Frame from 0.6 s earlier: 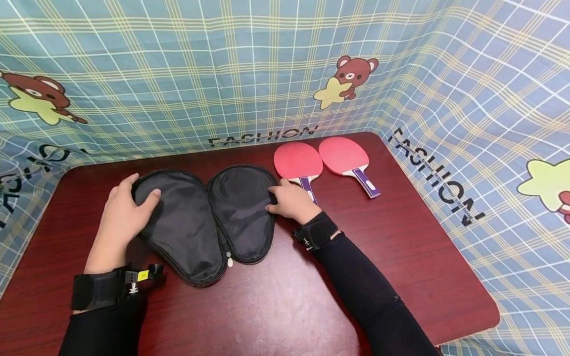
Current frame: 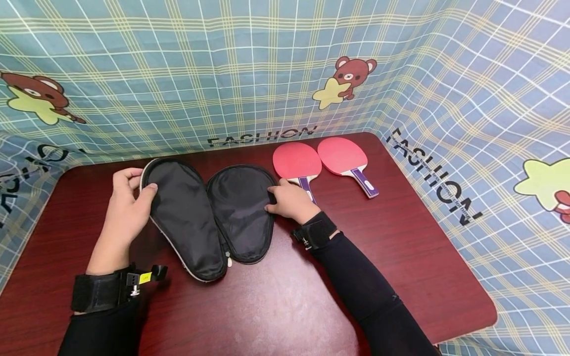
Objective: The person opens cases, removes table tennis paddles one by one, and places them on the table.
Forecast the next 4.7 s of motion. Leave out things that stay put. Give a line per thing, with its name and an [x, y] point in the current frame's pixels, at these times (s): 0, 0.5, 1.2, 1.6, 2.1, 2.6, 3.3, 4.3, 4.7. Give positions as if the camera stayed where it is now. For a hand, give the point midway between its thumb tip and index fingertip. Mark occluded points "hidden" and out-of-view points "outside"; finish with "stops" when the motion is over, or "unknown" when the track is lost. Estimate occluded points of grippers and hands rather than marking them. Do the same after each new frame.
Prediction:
black zippered paddle case: [212, 218] [221, 214] [226, 213] [232, 211] [236, 210] [241, 209] [242, 213] stops
left hand: [144, 176] [168, 167] [190, 167] [207, 165] [224, 168] [239, 173] [249, 178] [246, 187] [245, 194]

